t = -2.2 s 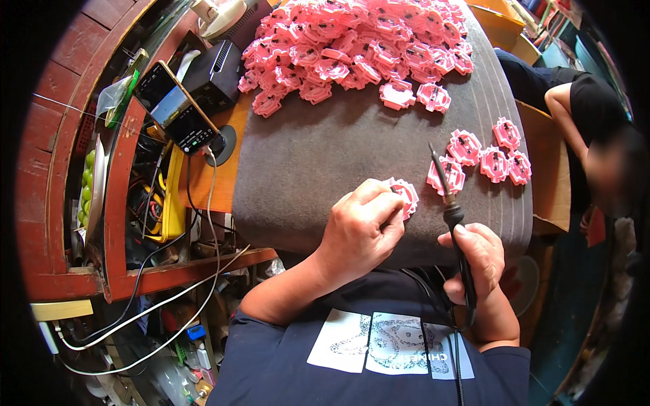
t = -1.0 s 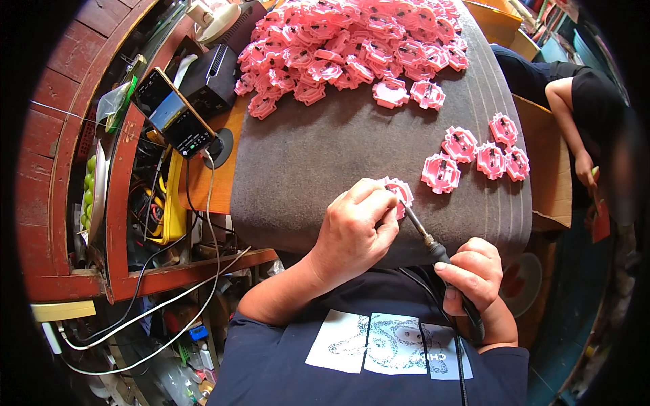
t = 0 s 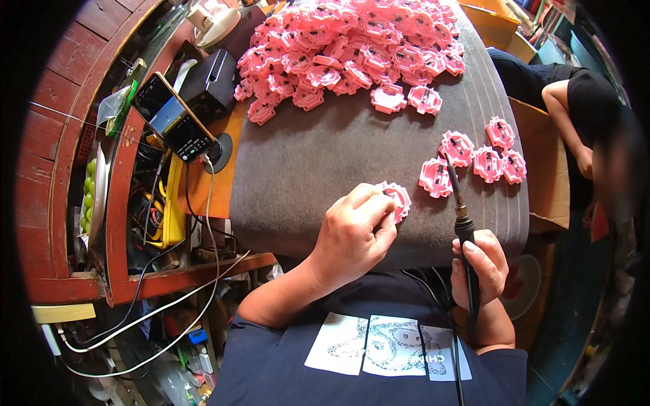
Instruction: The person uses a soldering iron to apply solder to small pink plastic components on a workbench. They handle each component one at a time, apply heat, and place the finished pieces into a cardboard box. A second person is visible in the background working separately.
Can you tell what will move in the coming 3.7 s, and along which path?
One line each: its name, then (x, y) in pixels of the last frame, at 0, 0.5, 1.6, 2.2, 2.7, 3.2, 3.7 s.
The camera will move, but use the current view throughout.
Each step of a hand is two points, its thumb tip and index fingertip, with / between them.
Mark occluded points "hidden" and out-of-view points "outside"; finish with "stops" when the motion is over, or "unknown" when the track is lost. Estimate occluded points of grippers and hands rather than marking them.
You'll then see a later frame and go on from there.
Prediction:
black soldering iron: (464, 228) (457, 229) (465, 214) (348, 160) (443, 129) (494, 111) (579, 149)
small bunch of pink plastic components: (474, 158) (474, 158) (474, 158) (474, 158) (474, 158) (480, 137) hidden
left hand: (387, 215)/(388, 210) (387, 215)/(388, 211) (388, 214)/(389, 210) (334, 212)/(332, 193) (344, 214)/(343, 197) (445, 195)/(468, 126) (499, 164)/(509, 138)
right hand: (451, 255)/(460, 246) (447, 266)/(455, 246) (442, 260)/(454, 244) (360, 216)/(349, 195) (429, 184)/(429, 151) (454, 173)/(481, 118) (545, 172)/(569, 152)

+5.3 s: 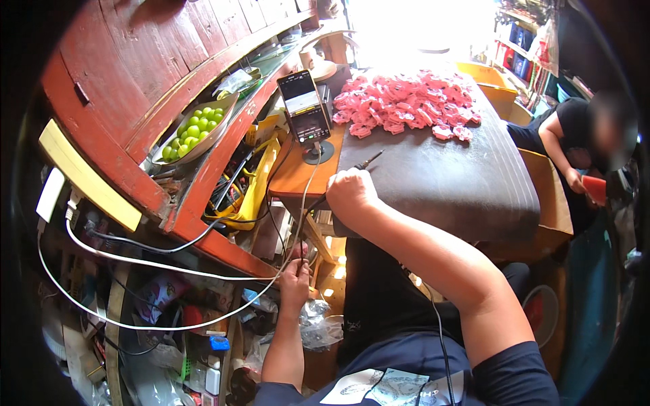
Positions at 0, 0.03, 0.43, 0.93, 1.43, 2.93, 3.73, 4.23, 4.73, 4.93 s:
black soldering iron: (359, 167) (358, 168) (358, 165) (345, 172) (357, 152) hidden hidden hidden hidden hidden
trash bin with plastic liner: hidden hidden hidden hidden hidden (547, 242) (570, 267) (555, 245) stops
left hand: (307, 263)/(309, 262) (308, 263)/(309, 261) (325, 247)/(318, 234) (318, 211)/(315, 209) (324, 177)/(315, 171) (494, 207)/(480, 184) (498, 198)/(487, 182) (495, 190)/(486, 174) (494, 182)/(486, 167) (492, 179)/(485, 165)
right hand: (339, 195)/(341, 190) (340, 194)/(341, 188) (340, 191)/(339, 177) (432, 301)/(432, 282) (465, 318)/(468, 307) (544, 267)/(538, 271) (551, 300)/(551, 300) (547, 270)/(540, 276) (518, 319)/(515, 321) (511, 336)/(507, 335)

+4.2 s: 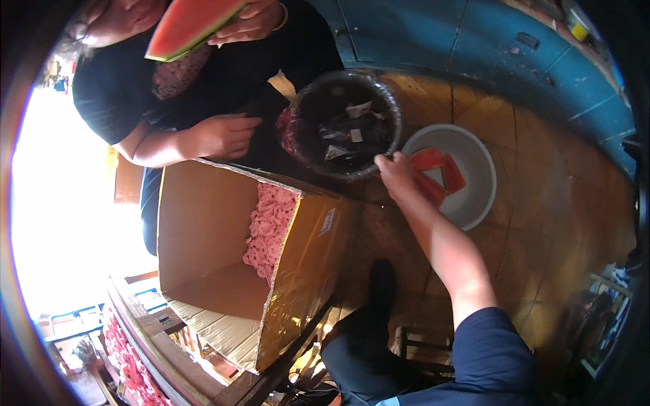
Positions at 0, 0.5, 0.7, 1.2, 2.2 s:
long watermelon slice: (429, 188) (429, 188) (429, 188) (435, 189) (456, 211)
left hand: (218, 399)/(203, 393) (210, 400)/(196, 392) (208, 401)/(194, 394) outside/(192, 399) outside
right hand: (383, 154)/(388, 161) (438, 203)/(439, 201) (457, 198)/(453, 198) (455, 187)/(446, 191) (476, 208)/(462, 201)

